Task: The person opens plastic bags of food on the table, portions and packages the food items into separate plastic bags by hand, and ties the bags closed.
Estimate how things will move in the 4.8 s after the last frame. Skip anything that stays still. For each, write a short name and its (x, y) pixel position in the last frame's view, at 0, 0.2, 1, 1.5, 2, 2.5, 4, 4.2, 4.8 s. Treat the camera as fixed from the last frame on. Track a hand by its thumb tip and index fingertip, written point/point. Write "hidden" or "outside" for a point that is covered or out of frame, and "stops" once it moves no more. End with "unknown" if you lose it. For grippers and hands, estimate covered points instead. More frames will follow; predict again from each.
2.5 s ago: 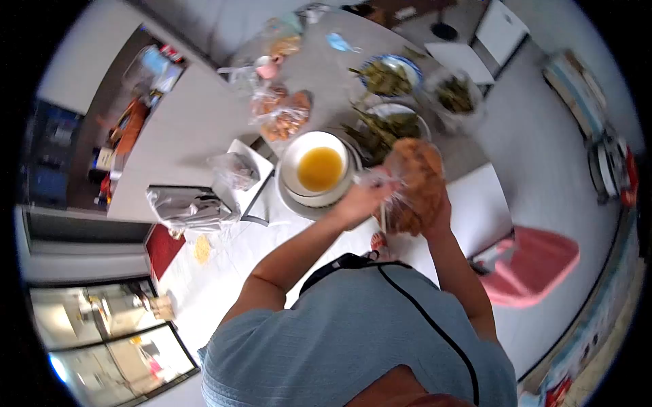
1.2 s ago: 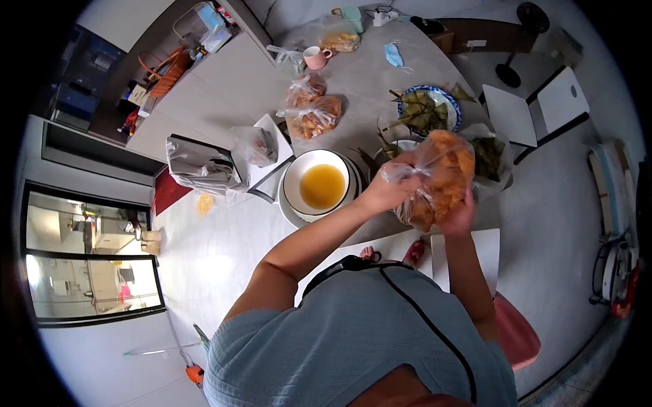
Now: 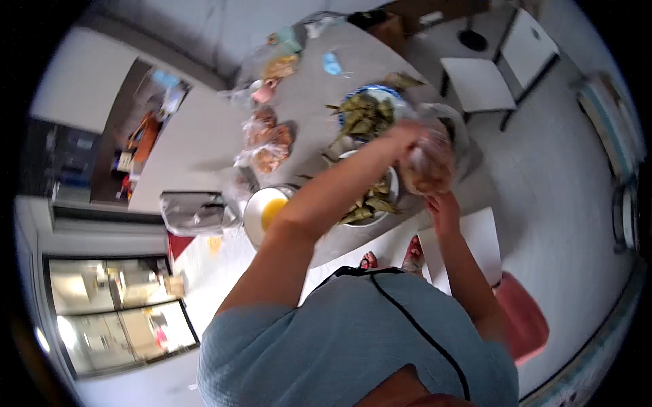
large clear bag of fried food: (428, 163) (443, 154) (437, 132) (444, 123) (428, 146) (428, 151) (421, 192) (422, 194) (417, 169)
clear bag of leaf-wrapped dumplings: (448, 127) (448, 127) (448, 127) (448, 127) (448, 127) (452, 144) (447, 144) (455, 123) (443, 139)
left hand: (427, 133)/(428, 134) (446, 123)/(443, 129) (441, 115)/(437, 115) (446, 101)/(447, 98) (431, 112)/(432, 113) (424, 124)/(424, 124) (424, 181)/(425, 181) (420, 176)/(421, 176) (420, 176)/(414, 175)
right hand: (437, 192)/(437, 188) (438, 192)/(439, 188) (472, 178)/(464, 177) (477, 112)/(454, 102) (457, 146)/(445, 143) (450, 182)/(451, 176) (447, 100)/(444, 100) (458, 81)/(453, 82) (447, 107)/(444, 109)

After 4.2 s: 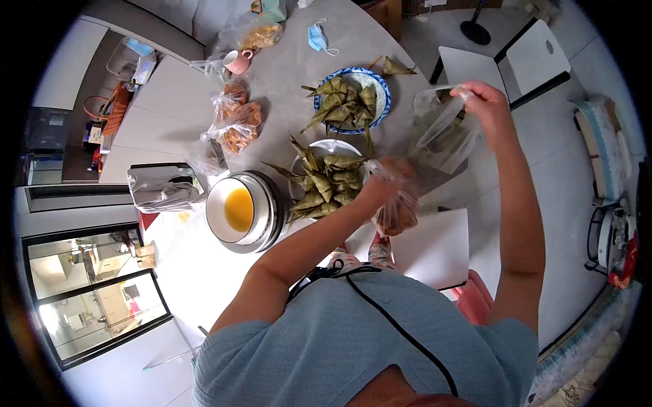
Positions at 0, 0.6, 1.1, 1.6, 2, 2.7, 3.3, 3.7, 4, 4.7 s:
large clear bag of fried food: (395, 198) (393, 168) stops
clear bag of leaf-wrapped dumplings: (444, 130) (426, 140) (425, 131) stops
stack of white bowls: (244, 211) (244, 211) (244, 211) (244, 211) (244, 211) (244, 211) (244, 211) (220, 222) (227, 220) (244, 212)
left hand: (396, 182)/(397, 181) (396, 179)/(390, 175) (203, 176)/(197, 163) (130, 358)/(124, 345) (113, 355)/(113, 343) (101, 342)/(100, 338) (208, 240)/(221, 233) (215, 234)/(226, 229) (210, 235)/(224, 230) (203, 224)/(207, 219)
right hand: (461, 94)/(455, 92) (439, 113)/(435, 114) (450, 126)/(439, 97) (395, 210)/(391, 192) (356, 239)/(349, 221) (335, 237)/(334, 227) (282, 209)/(287, 206) (262, 202)/(274, 193) (264, 208)/(274, 198) (300, 229)/(305, 220)

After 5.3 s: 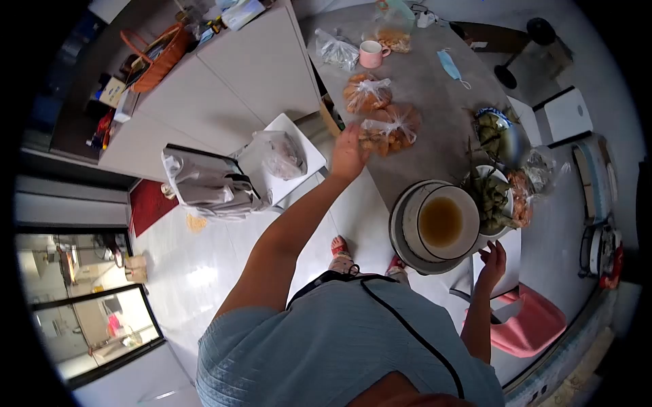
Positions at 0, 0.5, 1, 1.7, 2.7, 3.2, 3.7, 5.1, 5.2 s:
knotted bag of fried pieces: (390, 129) (396, 127) (400, 121) (405, 147) (400, 146) (400, 143) (399, 141) stops
left hand: (368, 151)/(358, 126) (398, 138)/(394, 127) (404, 97)/(403, 99) (411, 128)/(414, 130) (363, 92)/(353, 75) (359, 86)/(362, 82) (365, 91)/(371, 84) (373, 105)/(374, 106) (369, 109)/(368, 109)
right hand: (495, 250)/(497, 241) (497, 282)/(502, 273) (508, 241)/(514, 230) (424, 143)/(413, 140) (384, 154)/(402, 152) (387, 153)/(405, 146) (386, 145)/(400, 136) (428, 150)/(424, 149) (421, 155)/(417, 154)

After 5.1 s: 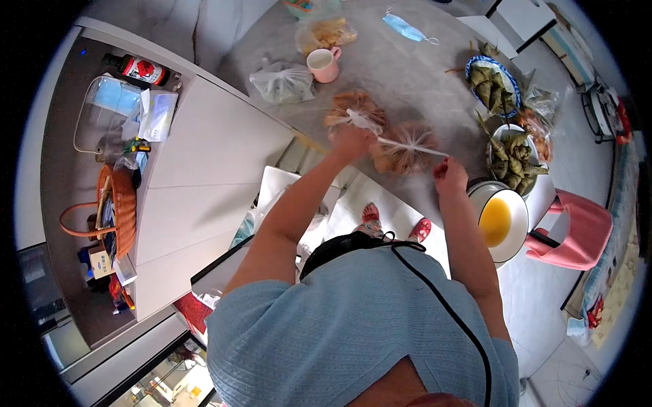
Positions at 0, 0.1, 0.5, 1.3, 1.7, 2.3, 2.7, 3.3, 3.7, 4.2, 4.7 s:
loose clear bag of fried pieces: hidden hidden (290, 212) (290, 212) (290, 212) (290, 212) (293, 214) (283, 221) (268, 236) (372, 237) (309, 176)
left hand: (374, 139)/(373, 137) (369, 142)/(366, 140) (359, 173)/(356, 166) (314, 240)/(306, 236) (293, 231)/(289, 227) (307, 229)/(307, 230) (295, 219)/(293, 222) (273, 227)/(276, 229) (239, 258)/(243, 251) (346, 224)/(350, 216) (297, 163)/(298, 154)
right hand: (451, 155)/(447, 157) (444, 161)/(440, 163) (431, 175)/(430, 174) (407, 222)/(404, 215) (396, 228)/(392, 223) (386, 226)/(383, 220) (394, 233)/(391, 228) (390, 243)/(385, 239) (389, 253)/(382, 244) (414, 234)/(411, 220) (344, 162)/(343, 158)

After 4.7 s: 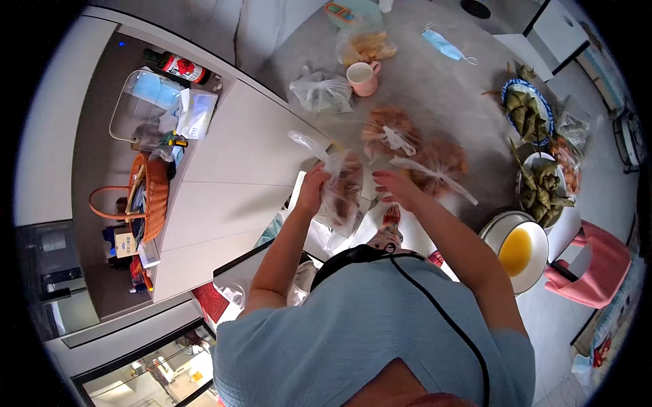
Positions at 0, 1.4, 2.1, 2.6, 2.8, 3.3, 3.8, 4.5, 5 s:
small knotted bag of fried pieces: (390, 132) (390, 132) (390, 132) (390, 132) (390, 132) (390, 132) (390, 132) (390, 132) (420, 90)
loose clear bag of fried pieces: (340, 190) (383, 121) (385, 120) (386, 132) (390, 120) (399, 122) (390, 129) (396, 134) (399, 133)
left hand: (330, 176)/(332, 167) (347, 113)/(344, 105) (355, 115)/(350, 112) (338, 116)/(337, 114) (372, 140)/(378, 130) (374, 129)/(373, 122) (371, 120)/(376, 106) (370, 123)/(372, 122) (411, 84)/(411, 78)
right hand: (376, 179)/(375, 174) (408, 113)/(410, 105) (370, 142)/(365, 133) (420, 145)/(415, 132) (428, 132)/(425, 117) (416, 120)/(413, 111) (411, 170)/(414, 168) (414, 155)/(417, 153) (438, 91)/(434, 83)

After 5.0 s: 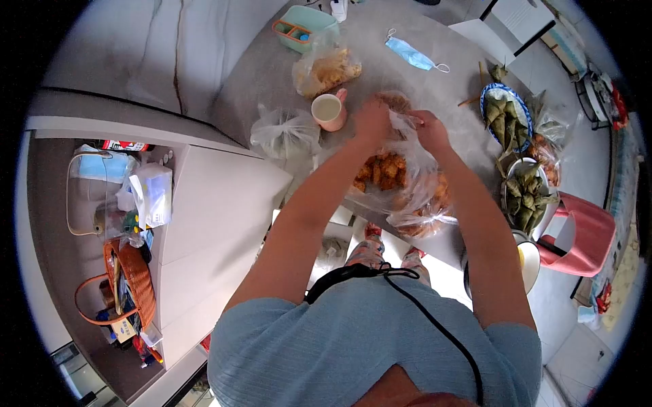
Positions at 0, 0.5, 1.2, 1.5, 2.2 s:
small knotted bag of fried pieces: (394, 115) (401, 123) (419, 133) stops
left hand: (389, 116)/(388, 110) (403, 92)/(399, 93) (411, 121)/(414, 114) (384, 106)/(379, 95) (399, 140)/(399, 129)
right hand: (420, 121)/(414, 111) (410, 120)/(413, 113) (427, 129)/(430, 128) (464, 126)/(464, 122) (459, 144)/(459, 129)

